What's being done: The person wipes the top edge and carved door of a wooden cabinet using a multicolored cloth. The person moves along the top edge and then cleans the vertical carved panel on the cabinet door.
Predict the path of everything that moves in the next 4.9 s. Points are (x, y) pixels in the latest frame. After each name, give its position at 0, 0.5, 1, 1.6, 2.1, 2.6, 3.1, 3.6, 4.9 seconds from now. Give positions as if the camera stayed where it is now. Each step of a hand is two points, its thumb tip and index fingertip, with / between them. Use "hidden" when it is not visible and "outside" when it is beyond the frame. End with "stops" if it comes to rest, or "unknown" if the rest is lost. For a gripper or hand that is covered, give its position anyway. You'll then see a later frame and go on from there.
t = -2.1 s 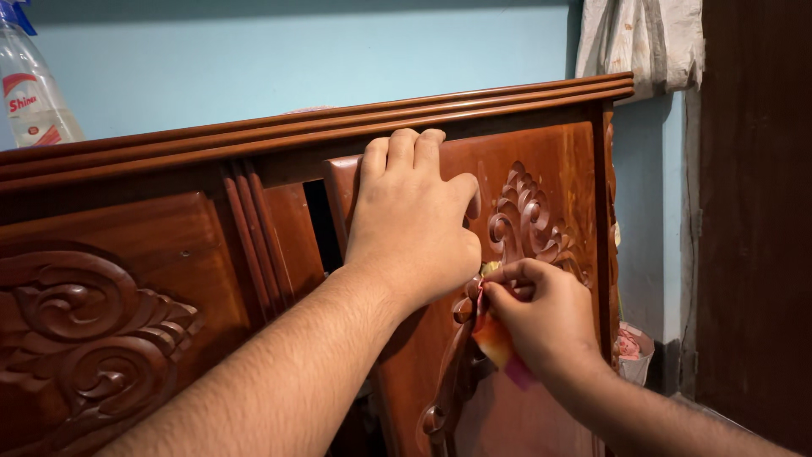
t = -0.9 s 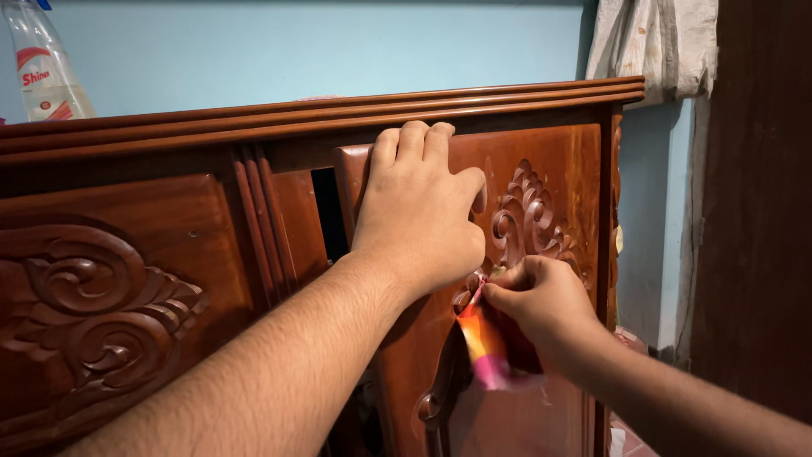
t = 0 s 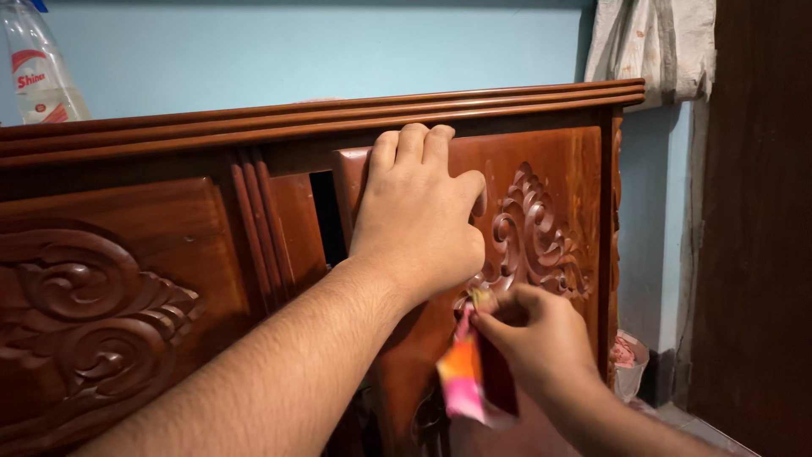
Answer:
multicolored cloth: (469, 368) (484, 385) (475, 372) (476, 368) (477, 394) (481, 394) (476, 391) (473, 397) (467, 406)
left hand: (454, 231)/(462, 205) (456, 228)/(464, 204) (459, 228)/(466, 200) (458, 216)/(475, 209) (452, 219)/(476, 205) (456, 229)/(478, 209) (453, 228)/(476, 208) (452, 228)/(476, 208) (441, 238)/(475, 177)
right hand: (481, 309)/(483, 310) (479, 310)/(488, 314) (479, 301)/(487, 306) (476, 297)/(477, 307) (473, 324)/(479, 308) (472, 325)/(483, 316) (467, 317)/(475, 324) (463, 320)/(468, 328) (460, 346)/(464, 351)

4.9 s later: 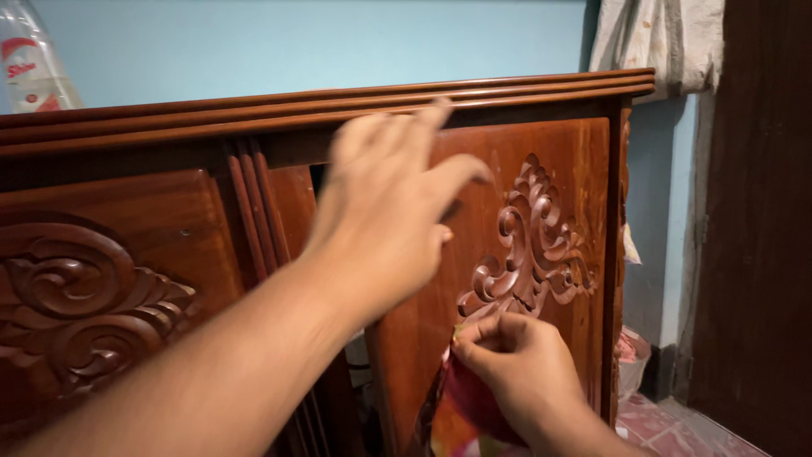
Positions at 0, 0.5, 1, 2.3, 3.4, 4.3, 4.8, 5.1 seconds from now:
multicolored cloth: (464, 406) (461, 427) outside outside outside outside outside outside
carved wooden cabinet door: (510, 294) (502, 309) (499, 311) (502, 320) (501, 320) (508, 319) stops
left hand: (440, 232)/(478, 167) (428, 245)/(366, 222) (426, 264)/(377, 216) (427, 367)/(402, 378) (427, 374)/(386, 387) (435, 373)/(392, 398) (435, 368)/(399, 387) (438, 374)/(388, 398)
right hand: (458, 344)/(462, 349) (453, 356)/(458, 363) (449, 380)/(453, 384) (430, 413)/(435, 422) (434, 408)/(453, 404) (442, 417)/(456, 407) (457, 424)/(470, 419) (465, 386)/(468, 380)

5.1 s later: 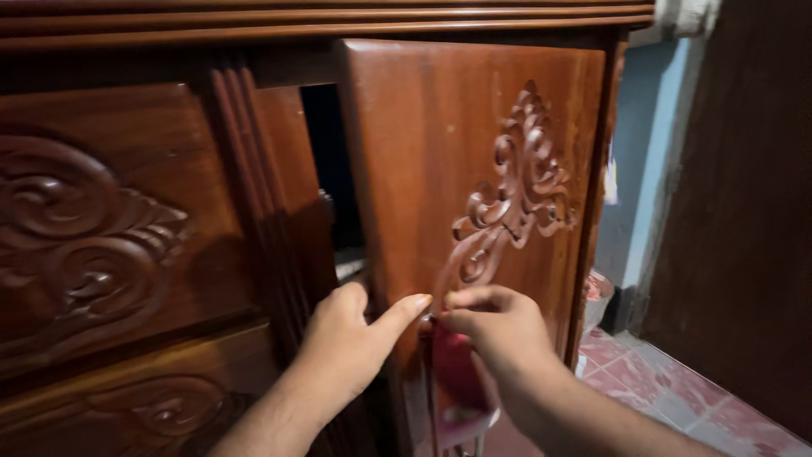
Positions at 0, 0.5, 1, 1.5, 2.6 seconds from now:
multicolored cloth: (457, 378) (447, 395) (442, 394) (426, 381) (427, 381)
carved wooden cabinet door: (492, 254) (488, 259) (483, 266) (472, 269) (469, 272)
left hand: (424, 300)/(373, 324) (420, 300)/(372, 327) (417, 301)/(372, 321) (407, 298)/(380, 282) (413, 294)/(385, 279)
right hand: (449, 315)/(452, 309) (433, 331)/(436, 328) (437, 326)/(443, 315) (417, 321)/(420, 313) (425, 329)/(431, 326)

